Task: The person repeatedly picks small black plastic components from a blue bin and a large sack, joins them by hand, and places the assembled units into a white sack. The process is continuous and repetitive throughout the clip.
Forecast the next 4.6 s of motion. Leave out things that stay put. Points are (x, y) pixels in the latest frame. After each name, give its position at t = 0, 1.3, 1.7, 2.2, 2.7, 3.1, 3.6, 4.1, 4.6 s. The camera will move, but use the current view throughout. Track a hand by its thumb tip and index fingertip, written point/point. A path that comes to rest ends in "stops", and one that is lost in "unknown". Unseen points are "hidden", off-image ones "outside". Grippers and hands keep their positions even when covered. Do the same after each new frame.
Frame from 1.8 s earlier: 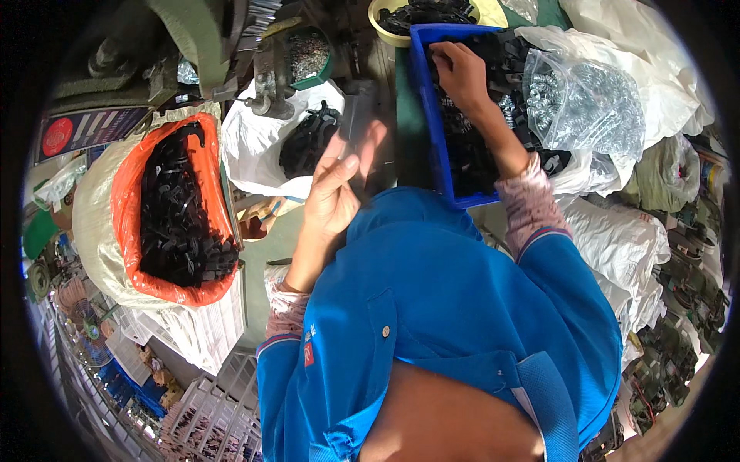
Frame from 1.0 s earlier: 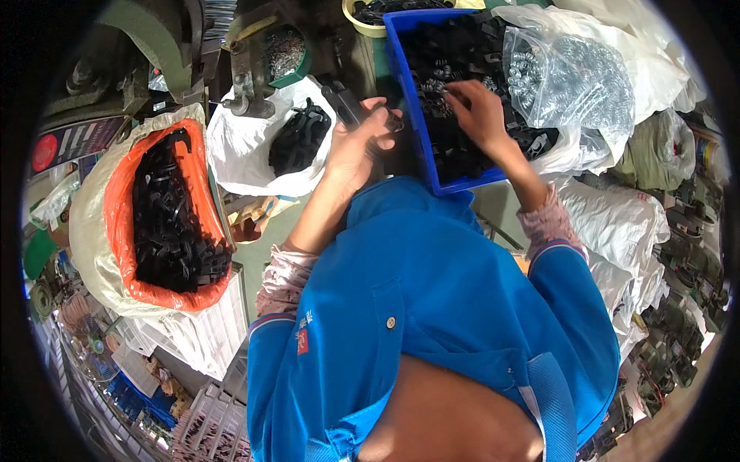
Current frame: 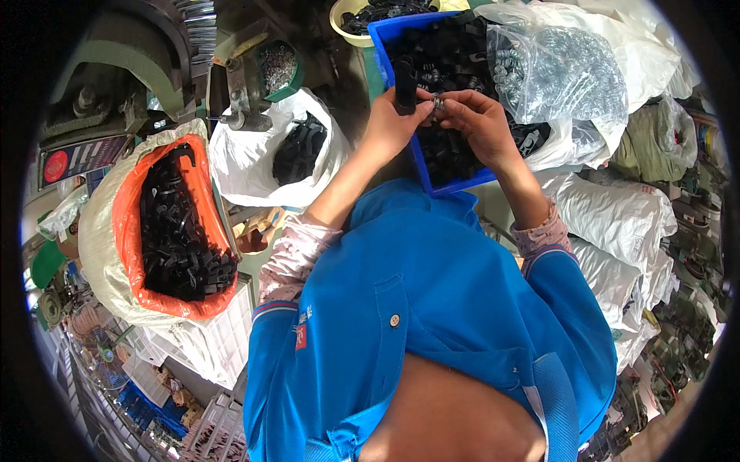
curved black plastic handle: (405, 90) (343, 122) (283, 150) (262, 168) (271, 165) (303, 185) (319, 178) (324, 171) (321, 147)
small black plastic block: hidden (369, 118) (316, 135) (302, 134) (311, 129) (313, 99) (313, 116) (316, 130) (320, 124)
small metal coil spring: (438, 104) (371, 114) (299, 126) (285, 143) (297, 142) (306, 116) (314, 136) hidden hidden
left hand: (430, 105)/(427, 100) (381, 131)/(364, 95) (315, 130)/(297, 115) (284, 145)/(280, 137) (296, 146)/(292, 137) (293, 163)/(294, 144) (317, 166)/(318, 138) (319, 159)/(321, 138) (325, 148)/(319, 155)
right hand: (449, 103)/(440, 99) (385, 114)/(375, 107) (333, 128)/(318, 106) (319, 135)/(307, 127) (324, 125)/(311, 115) (319, 83)/(309, 82) (314, 103)/(309, 100) (316, 119)/(312, 117) (334, 102)/(324, 105)

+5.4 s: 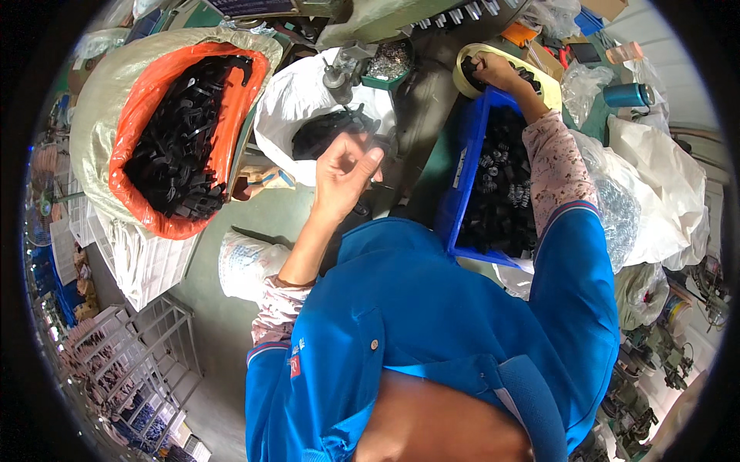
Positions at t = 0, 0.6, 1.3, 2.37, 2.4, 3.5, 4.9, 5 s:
curved black plastic handle: (364, 152) (331, 118) (307, 105) (323, 76) (322, 75) (296, 104) hidden hidden
small black plastic block: (373, 117) (349, 102) hidden hidden hidden hidden hidden hidden
black plastic end clip: hidden (424, 73) (351, 88) (360, 71) (361, 70) (325, 112) hidden hidden
curved black plastic handle: hidden hidden hidden hidden hidden hidden (251, 130) (285, 137)
left hand: (378, 153)/(363, 165) (340, 126)/(325, 136) (314, 118)/(298, 119) (324, 85)/(330, 65) (322, 85)/(327, 66) (292, 117)/(291, 98) (254, 169)/(252, 140) (306, 170)/(299, 146)
right hand: (476, 75)/(476, 66) (440, 68)/(430, 57) (357, 98)/(355, 80) (356, 83)/(359, 69) (357, 81)/(359, 69) (418, 62)/(416, 53) (342, 109)/(346, 91) (387, 138)/(390, 124)

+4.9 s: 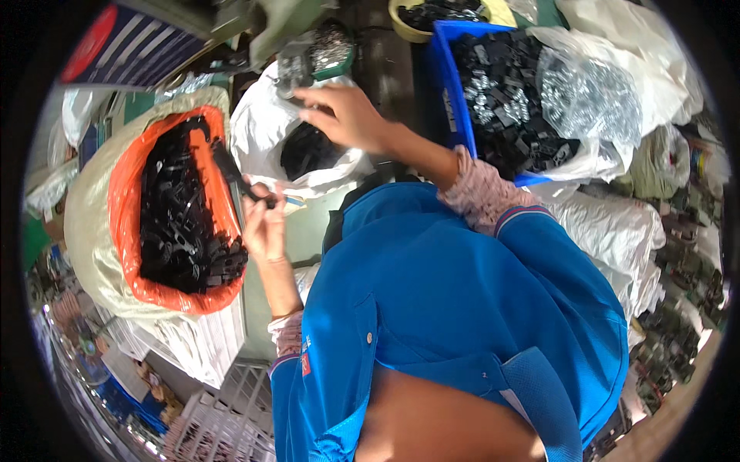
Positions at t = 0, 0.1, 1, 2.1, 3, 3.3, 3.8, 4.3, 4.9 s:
curved black plastic handle: (236, 177) (270, 167) (366, 114) (379, 111) (374, 126) (360, 135) (345, 132) (338, 130) (378, 152)
small black plastic block: hidden hidden hidden (432, 105) (399, 131) (393, 141) (383, 115) (390, 94) (395, 88)
small metal coil spring: hidden hidden hidden hidden (401, 122) (377, 123) (363, 122) (375, 103) (389, 107)
left hand: (257, 210)/(242, 185) (305, 186)/(287, 168) (407, 103)/(401, 108) (409, 102)/(409, 102) (399, 135)/(386, 119) (388, 139)/(371, 121) (365, 129)/(357, 122) (357, 133)/(350, 123) (386, 144)/(382, 123)
right hand: (309, 114)/(304, 96) (366, 118)/(362, 104) (462, 70)/(466, 62) (448, 120)/(448, 112) (415, 120)/(409, 118) (391, 118)/(385, 111) (398, 114)/(383, 108) (403, 86)/(386, 82) (406, 72)/(392, 71)

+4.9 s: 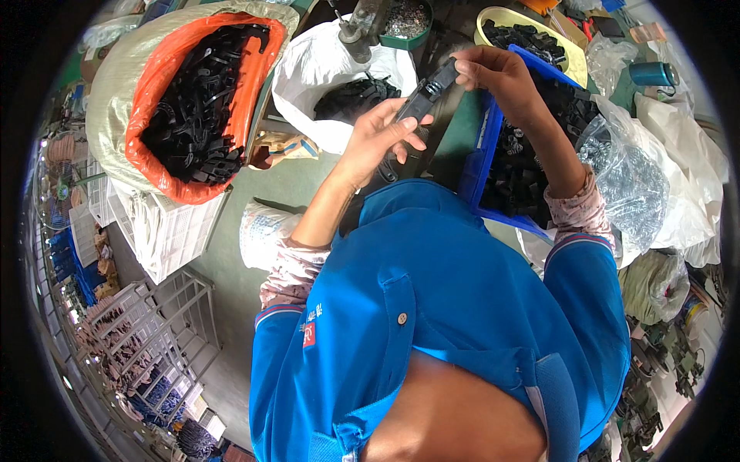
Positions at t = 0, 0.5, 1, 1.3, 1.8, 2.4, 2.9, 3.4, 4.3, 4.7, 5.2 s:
curved black plastic handle: (401, 124) (415, 115) (430, 102) (434, 113) (384, 90) (359, 73) (337, 64) (329, 56) (339, 31) (327, 30) (339, 26)
small black plastic block: (445, 76) (439, 86) (453, 88) (455, 96) (421, 77) (376, 56) hidden hidden hidden hidden hidden
black plastic end clip: hidden hidden hidden hidden (546, 39) (409, 46) (377, 44) (370, 40) (379, 23) (374, 22) (373, 13)
left hand: (412, 119)/(419, 101) (424, 115)/(424, 99) (433, 114)/(420, 107) (434, 117)/(420, 114) (401, 97)/(383, 107) (369, 84)/(351, 88) (344, 77)/(325, 79) (327, 70)/(309, 68) (332, 41)/(335, 29) (330, 40)/(327, 32) (336, 43)/(332, 32)
right hand: (461, 67)/(450, 61) (451, 83)/(445, 79) (492, 63)/(482, 61) (553, 45)/(546, 38) (546, 42)/(540, 30) (430, 41)/(414, 37) (392, 44)/(385, 35) (368, 49)/(363, 34) (377, 31)/(378, 26) (434, 36)/(432, 27) (434, 35)/(441, 20)

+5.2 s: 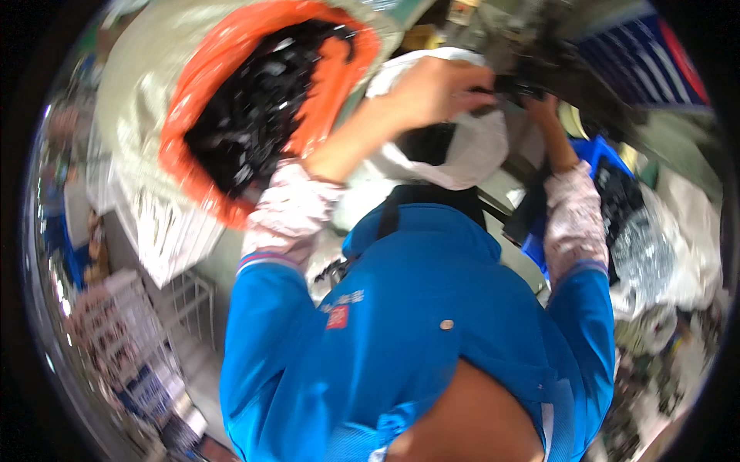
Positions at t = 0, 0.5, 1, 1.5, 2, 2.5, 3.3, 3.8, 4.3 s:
curved black plastic handle: hidden hidden hidden (196, 166) (465, 169) (561, 223) (547, 205) (564, 202) (560, 201)
small black plastic block: hidden hidden hidden hidden hidden (567, 236) (560, 211) (578, 218) (576, 212)
left hand: (481, 103)/(477, 88) (291, 170)/(292, 153) (268, 194)/(267, 178) (209, 161)/(191, 162) (486, 174)/(479, 149) (568, 238)/(574, 223) (561, 223)/(562, 207) (575, 225)/(575, 208) (568, 218)/(572, 200)
right hand: (513, 86)/(520, 71) (528, 77)/(527, 73) (527, 85)/(519, 78) (508, 84)/(503, 79) (565, 231)/(568, 224) (566, 243)/(573, 230) (577, 221)/(582, 212) (598, 222)/(596, 212) (588, 225)/(587, 217)

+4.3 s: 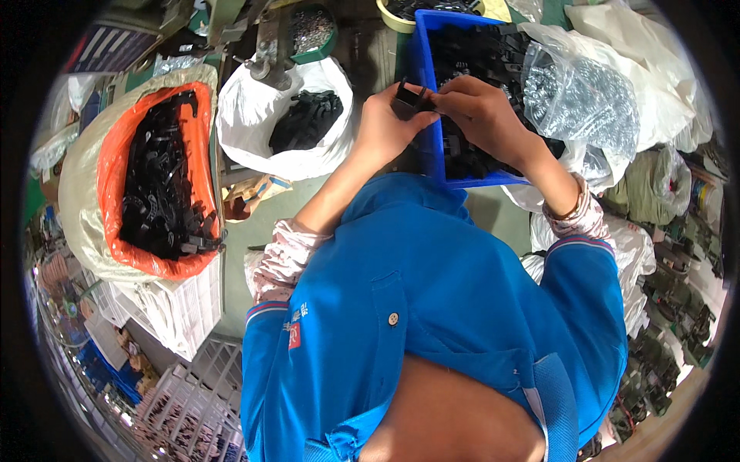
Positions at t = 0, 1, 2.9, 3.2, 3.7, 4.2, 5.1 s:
curved black plastic handle: (406, 104) (279, 128) (327, 131) (322, 118) (296, 100) (255, 106) (253, 69)
small black plastic block: (427, 103) (326, 103) (333, 112) (320, 97) (302, 85) hidden hidden
small metal coil spring: (425, 95) (309, 114) hidden hidden hidden hidden hidden
black plastic end clip: hidden hidden hidden outside (320, 67) (282, 77) (280, 51)
left hand: (429, 115)/(424, 94) (310, 120)/(307, 117) (327, 117)/(323, 132) (325, 116)/(316, 130) (309, 112)/(297, 123) (267, 119)/(249, 129) (249, 81)/(250, 56)
right hand: (445, 107)/(433, 98) (341, 100)/(327, 90) outside outside (335, 72)/(320, 60) (286, 85)/(268, 73) (281, 61)/(278, 49)

